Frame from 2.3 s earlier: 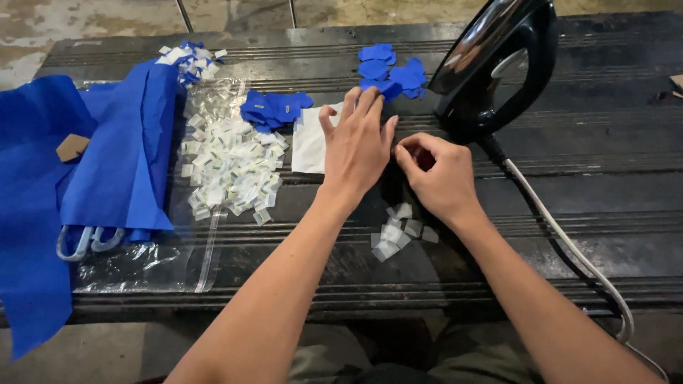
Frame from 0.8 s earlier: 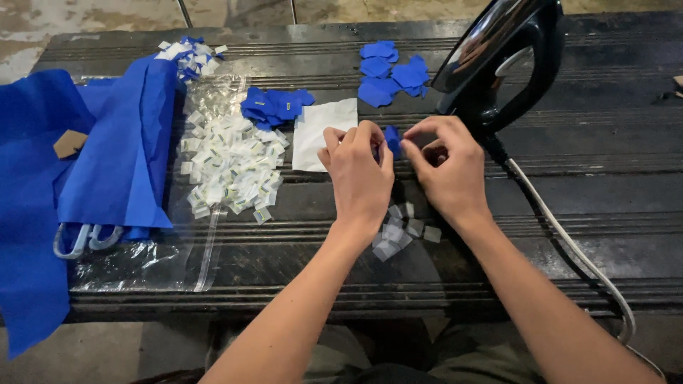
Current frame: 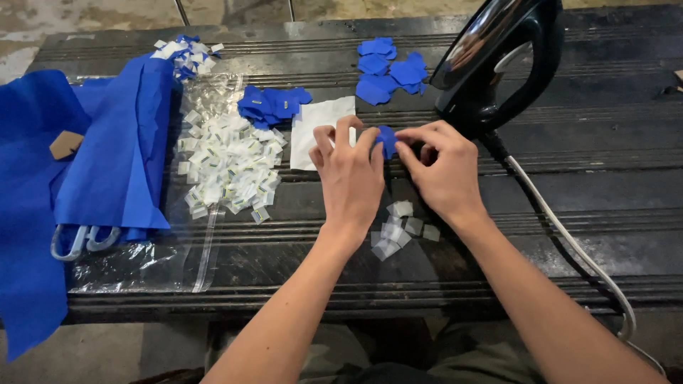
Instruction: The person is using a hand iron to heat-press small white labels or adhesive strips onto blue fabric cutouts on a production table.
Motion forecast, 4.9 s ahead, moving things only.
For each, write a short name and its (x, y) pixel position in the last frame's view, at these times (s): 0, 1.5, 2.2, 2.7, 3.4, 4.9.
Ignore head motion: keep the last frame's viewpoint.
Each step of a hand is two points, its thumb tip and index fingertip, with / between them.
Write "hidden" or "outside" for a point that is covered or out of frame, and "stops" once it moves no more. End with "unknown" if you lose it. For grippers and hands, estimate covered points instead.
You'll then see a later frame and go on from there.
small translucent white label: hidden hidden hidden hidden (354, 130) (399, 128)
left hand: (376, 144)/(375, 140) (279, 151)/(272, 145) (255, 124)/(262, 126) (268, 132)/(262, 128) (368, 131)/(367, 116) (393, 139)/(367, 116)

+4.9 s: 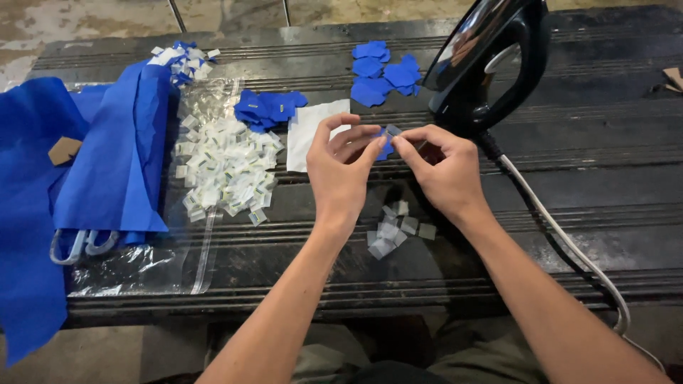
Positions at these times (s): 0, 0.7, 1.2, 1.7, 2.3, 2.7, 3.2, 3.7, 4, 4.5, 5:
small translucent white label: (393, 130) (383, 138) (383, 139) (377, 143) stops
left hand: (386, 140)/(361, 118) (379, 143)/(362, 119) (366, 147)/(365, 132) (368, 152)/(370, 135) stops
right hand: (398, 142)/(395, 142) (390, 155)/(383, 142) (389, 146)/(386, 132) (383, 152)/(378, 138) (384, 148)/(383, 124) (382, 152)/(378, 126) (383, 152)/(379, 125) (383, 153)/(379, 128) (384, 154)/(380, 127) stops

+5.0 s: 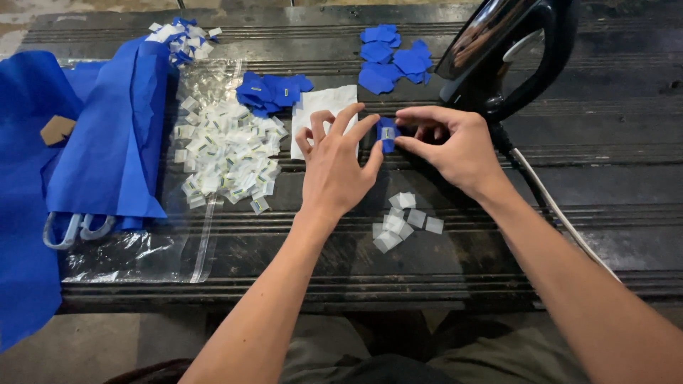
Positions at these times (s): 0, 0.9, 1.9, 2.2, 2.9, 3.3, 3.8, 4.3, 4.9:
white paper sheet: (323, 123) (332, 117) (397, 133) (395, 139) (394, 148) stops
black clothes iron: (507, 52) (507, 52) (507, 52) (507, 52) (507, 52) (507, 52) (507, 52) (509, 34) (483, 124)
left hand: (376, 145)/(377, 121) (350, 120)/(347, 118) (361, 125)/(350, 105) (361, 129)/(347, 105) (365, 137)/(349, 111) (361, 137)/(347, 108) (351, 134)/(344, 115) (345, 130)/(342, 111) (339, 128)/(334, 109)
right hand: (397, 143)/(396, 113) (407, 112)/(402, 113) (423, 116)/(420, 118) (419, 128)/(431, 110) (429, 127)/(431, 119) (430, 130)/(430, 131) (530, 63)/(581, 80) (544, 19)/(558, 30) (454, 78)/(515, 89)

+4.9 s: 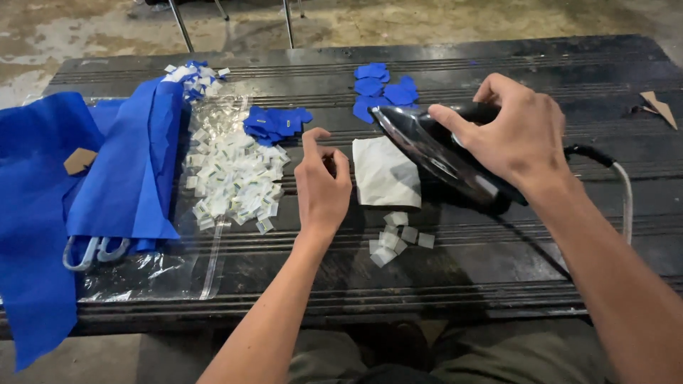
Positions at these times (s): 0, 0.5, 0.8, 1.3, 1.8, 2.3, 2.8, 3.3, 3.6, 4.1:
black clothes iron: (461, 147) (474, 162) (475, 165) (471, 162) (470, 161) (470, 158) (472, 150) (485, 81) (491, 88) (490, 88)
left hand: (336, 153)/(331, 136) (356, 159)/(341, 141) (364, 166)/(342, 142) (365, 165)/(343, 142) (365, 165)/(343, 143) (366, 165)/(342, 143) (367, 166)/(342, 143) (366, 165)/(342, 144) (366, 165)/(343, 143) (355, 156)/(345, 138)
right hand: (433, 108)/(486, 117) (432, 130)/(481, 134) (428, 137)/(482, 138) (422, 134)/(477, 137) (421, 132)/(474, 136) (424, 131)/(473, 134) (434, 112)/(475, 117) (531, 46)/(542, 72) (548, 63)/(537, 74) (563, 70)/(581, 88)

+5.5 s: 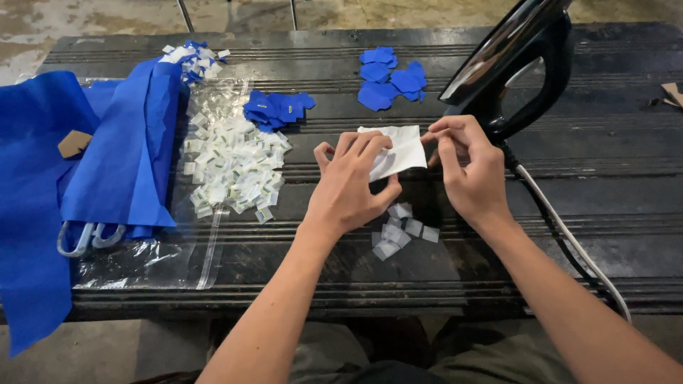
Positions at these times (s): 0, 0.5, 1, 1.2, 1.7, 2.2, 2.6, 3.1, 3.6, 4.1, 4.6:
white paper sheet: (393, 150) (387, 133) (365, 108) (358, 111) (342, 145) (335, 149) stops
left hand: (394, 179)/(391, 151) (383, 147)/(384, 150) (357, 132)/(363, 122) (347, 138)/(355, 117) (356, 154)/(342, 148) (385, 164)/(389, 118) (386, 167)/(387, 119) stops
right hand: (442, 136)/(429, 131) (414, 151)/(402, 146) (409, 159)/(400, 152) (406, 158)/(401, 153) (400, 161)/(402, 156) (396, 157)/(400, 145) (396, 158)/(396, 144) (402, 156)/(399, 145) (400, 154)/(398, 143) (401, 153)/(398, 145) (405, 151)/(404, 144)

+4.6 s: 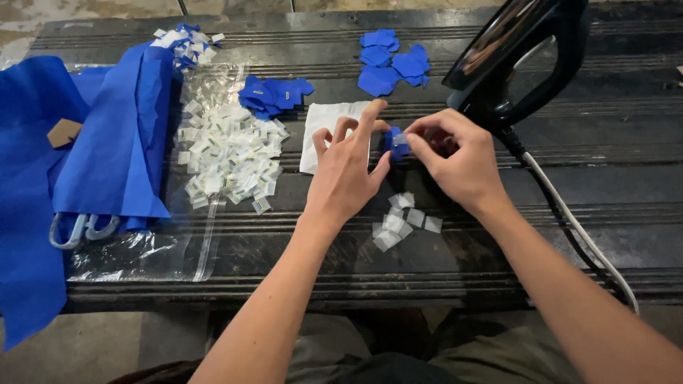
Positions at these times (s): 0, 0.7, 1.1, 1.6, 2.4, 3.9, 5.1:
small translucent white label: (400, 140) (416, 130) (412, 135) (397, 200) hidden hidden hidden
white paper sheet: (334, 135) (334, 135) (334, 135) (334, 135) (339, 133) (316, 136) (393, 140)
left hand: (385, 156)/(384, 102) (385, 157)/(385, 107) (384, 153)/(384, 105) (356, 134)/(352, 104) (379, 142)/(358, 115) (355, 140)/(328, 103) (366, 144)/(362, 130)
right hand: (408, 137)/(407, 130) (423, 124)/(420, 123) (418, 133)/(417, 134) (403, 197)/(396, 191) (404, 164)/(401, 159) (405, 124)/(397, 125) (418, 131)/(412, 116)

